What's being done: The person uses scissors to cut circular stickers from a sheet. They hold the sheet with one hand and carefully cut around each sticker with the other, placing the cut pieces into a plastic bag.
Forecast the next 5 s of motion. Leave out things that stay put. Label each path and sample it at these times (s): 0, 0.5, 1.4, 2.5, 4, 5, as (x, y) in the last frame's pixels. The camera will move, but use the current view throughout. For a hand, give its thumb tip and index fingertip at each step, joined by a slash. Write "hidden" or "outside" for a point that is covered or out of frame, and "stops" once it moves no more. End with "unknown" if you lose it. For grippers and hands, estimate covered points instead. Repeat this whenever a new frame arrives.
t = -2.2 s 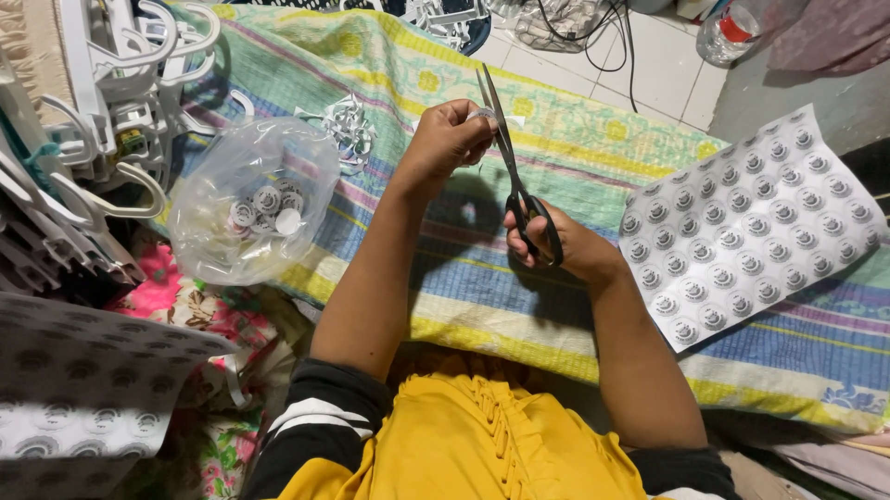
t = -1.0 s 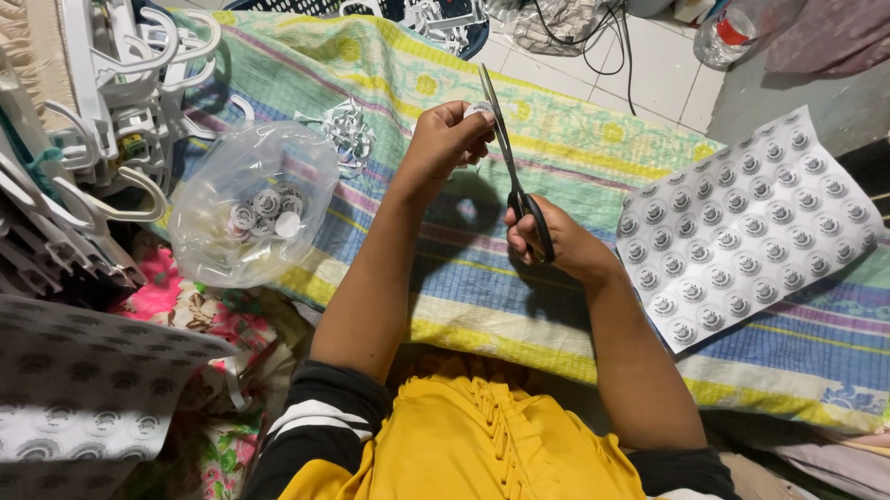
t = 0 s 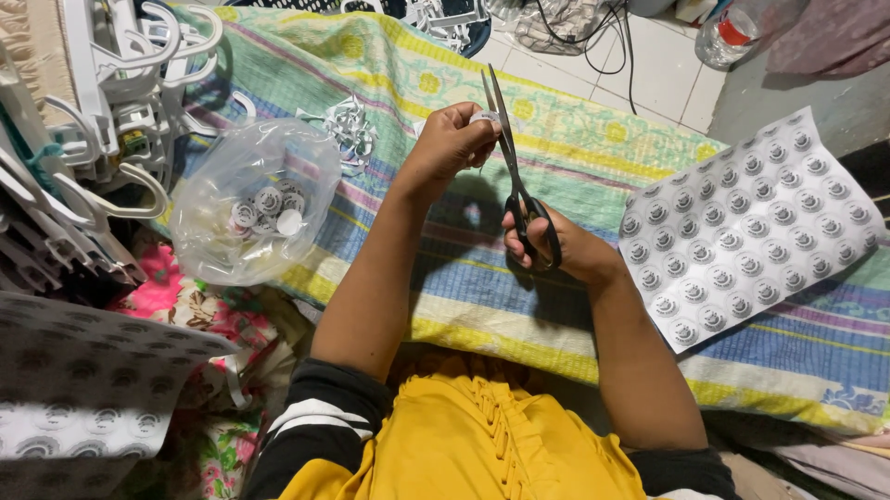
black-handled scissors: (517, 186) (519, 185) (522, 185) (520, 184) (510, 169) (525, 159)
round printed sticker: (485, 121) (483, 121) (486, 115) (486, 118) (493, 89) hidden
left hand: (498, 131)/(489, 133) (496, 132)/(485, 133) (496, 120)/(489, 127) (495, 126)/(487, 130) (492, 97)/(490, 77) (318, 155)/(315, 157)
right hand: (535, 221)/(506, 229) (538, 217)/(508, 230) (533, 218)/(513, 225) (534, 217)/(511, 227) (513, 183)/(499, 199) (520, 175)/(516, 191)

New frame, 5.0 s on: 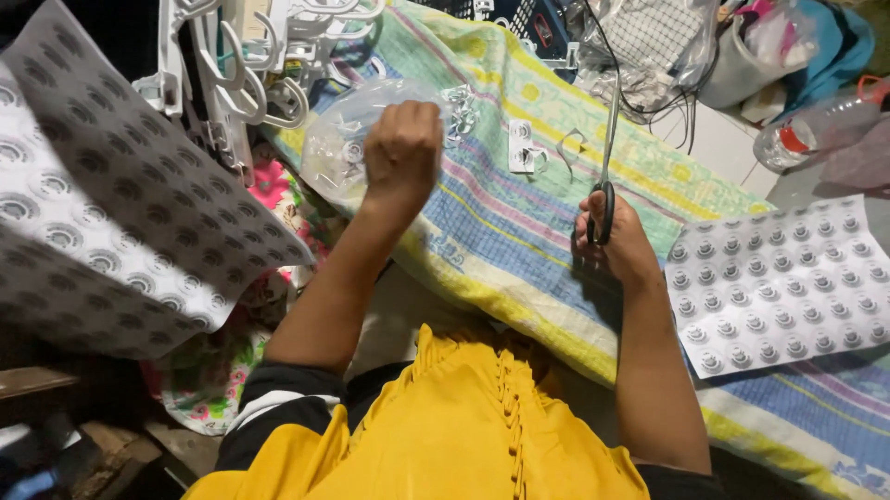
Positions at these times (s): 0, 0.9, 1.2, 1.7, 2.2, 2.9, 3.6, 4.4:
black-handled scissors: (605, 178) (609, 174) (621, 173) (691, 169) (592, 181) (558, 197) stops
short printed sticker strip: (520, 146) (571, 135) (589, 131) (601, 180) (549, 107) (524, 105) (550, 131) (551, 132)
left hand: (433, 119)/(432, 118) (549, 127)/(542, 123) (568, 114)/(566, 112) (587, 175)/(582, 168) (522, 115)/(518, 115) (507, 113)/(506, 122) (534, 130)/(531, 142) (538, 132)/(532, 147)
right hand: (598, 188)/(586, 206) (596, 188)/(586, 201) (608, 194)/(587, 192) (621, 192)/(644, 178) (574, 237)/(564, 208) (571, 240)/(545, 233) stops

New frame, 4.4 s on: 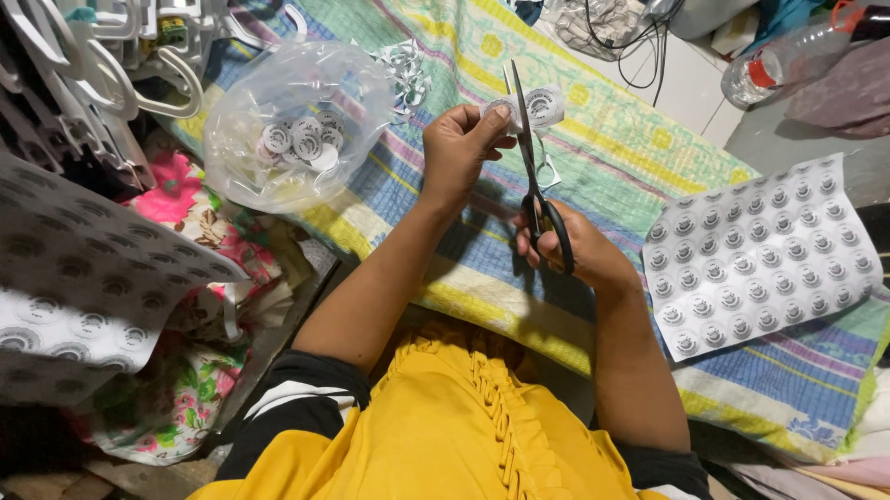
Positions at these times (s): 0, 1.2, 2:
black-handled scissors: (533, 185) (544, 180) (600, 151)
short printed sticker strip: (521, 112) (488, 109) (483, 133)
left hand: (505, 112)/(498, 128) (491, 105)/(484, 116) (477, 124)/(462, 117)
right hand: (545, 237)/(519, 224) (549, 211)/(534, 221) (601, 175)/(566, 181)

